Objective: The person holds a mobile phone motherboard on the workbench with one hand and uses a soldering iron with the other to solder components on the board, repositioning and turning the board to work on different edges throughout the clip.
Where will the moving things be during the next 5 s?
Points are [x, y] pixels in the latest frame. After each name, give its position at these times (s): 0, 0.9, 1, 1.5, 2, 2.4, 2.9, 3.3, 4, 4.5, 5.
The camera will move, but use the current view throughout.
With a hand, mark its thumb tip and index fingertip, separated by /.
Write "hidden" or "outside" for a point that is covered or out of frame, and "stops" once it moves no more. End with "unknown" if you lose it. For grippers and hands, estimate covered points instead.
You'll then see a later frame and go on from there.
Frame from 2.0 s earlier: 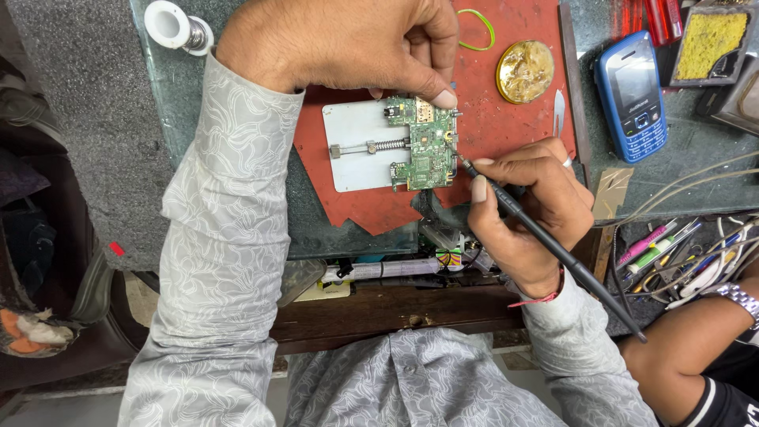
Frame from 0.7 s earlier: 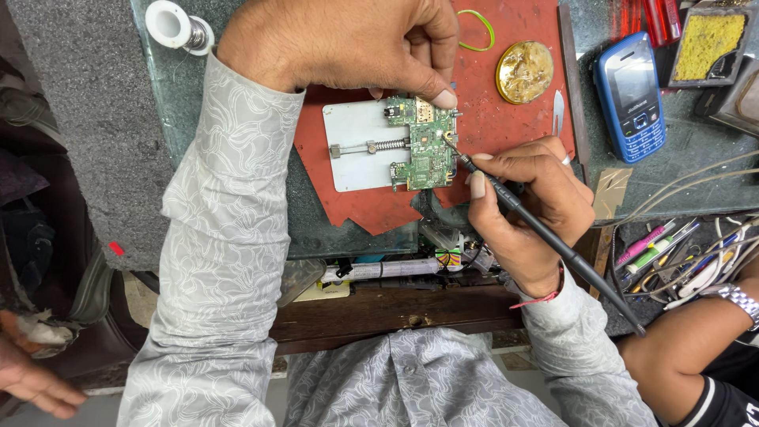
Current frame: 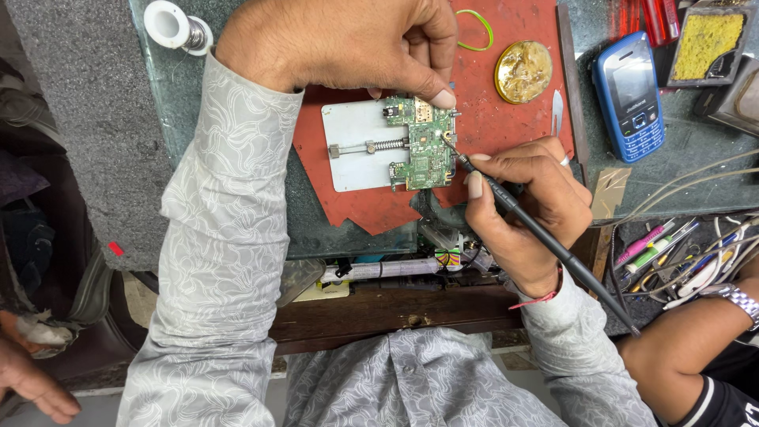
black soldering iron: [536, 227] [534, 224] [533, 224] [531, 226] [533, 225] [542, 227] [541, 224] [550, 215] [567, 189] [558, 195] [560, 199]
left hand: [450, 104]/[431, 83] [448, 105]/[429, 81] [448, 104]/[429, 82] [449, 104]/[432, 81] [449, 103]/[430, 82] [447, 104]/[428, 83] [448, 96]/[431, 80] [461, 92]/[444, 72] [459, 82]/[441, 66] [454, 90]/[435, 74] [447, 93]/[427, 77]
right hand: [473, 176]/[485, 165] [475, 173]/[484, 162] [472, 174]/[484, 162] [470, 174]/[482, 164] [473, 171]/[484, 160] [492, 167]/[494, 163] [477, 170]/[480, 154] [477, 158]/[476, 144] [490, 144]/[488, 123] [482, 154]/[479, 132] [483, 158]/[478, 139]

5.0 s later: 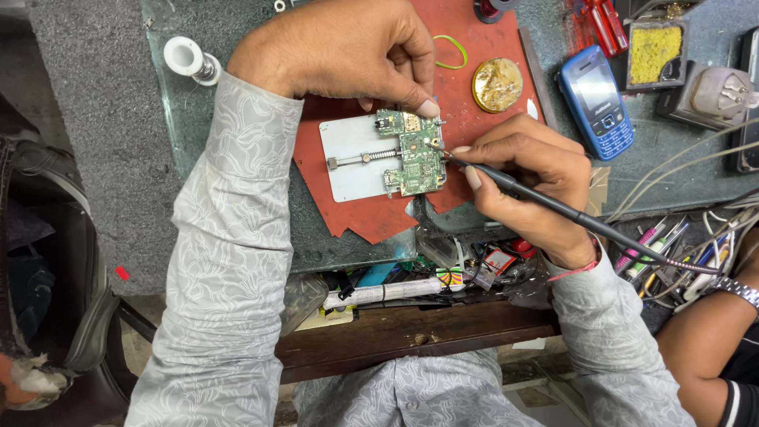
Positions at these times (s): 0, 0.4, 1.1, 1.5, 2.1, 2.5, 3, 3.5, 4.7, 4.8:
right hand: [472, 171]/[465, 154] [473, 169]/[469, 151] [472, 168]/[468, 149] [470, 169]/[467, 150] [471, 170]/[465, 150] [473, 166]/[468, 149] [472, 163]/[469, 146] [471, 165]/[468, 146] [467, 161]/[463, 140] [464, 163]/[460, 140]

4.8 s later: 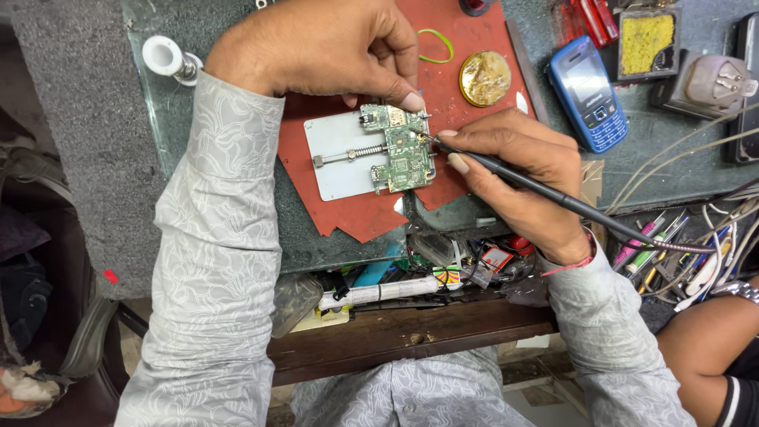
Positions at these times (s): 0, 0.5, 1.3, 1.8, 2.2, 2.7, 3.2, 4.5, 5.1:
black soldering iron: [535, 186] [535, 192] [533, 197] [565, 197] [563, 190] [568, 200] [564, 177] [557, 187] [555, 190]
right hand: [457, 160]/[451, 136] [459, 156]/[452, 138] [461, 158]/[455, 142] [490, 143]/[485, 131] [497, 137]/[496, 146] [503, 153]/[508, 162] [506, 118]/[513, 112] [496, 128]/[504, 122] [498, 127]/[506, 121]

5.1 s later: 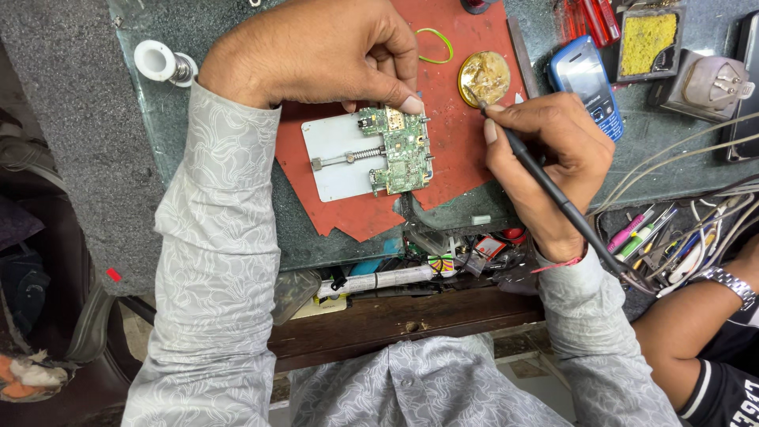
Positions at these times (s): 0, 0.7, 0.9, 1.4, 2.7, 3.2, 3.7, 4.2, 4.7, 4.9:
black soldering iron: [549, 187] [575, 163] [535, 185] [519, 216] [513, 219] stops
right hand: [495, 122]/[504, 116] [549, 135]/[529, 137] [489, 158]/[491, 136] [457, 176]/[459, 155] [452, 177]/[450, 152] [451, 174]/[446, 151] [450, 173]/[447, 148] [454, 174]/[452, 152] stops

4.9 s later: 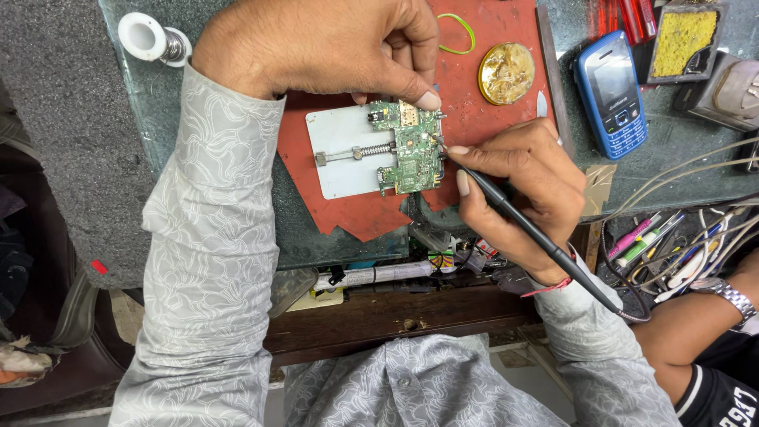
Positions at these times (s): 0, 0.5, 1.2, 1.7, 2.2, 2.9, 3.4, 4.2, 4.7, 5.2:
black soldering iron: [523, 222] [523, 223] [523, 233] [499, 239] [499, 240] [496, 238] [501, 239] stops
right hand: [466, 174]/[464, 150] [465, 171]/[464, 149] [464, 187]/[468, 169] [440, 197]/[443, 176] [441, 197]/[443, 173] [438, 197]/[440, 176] [443, 195]/[443, 175] stops

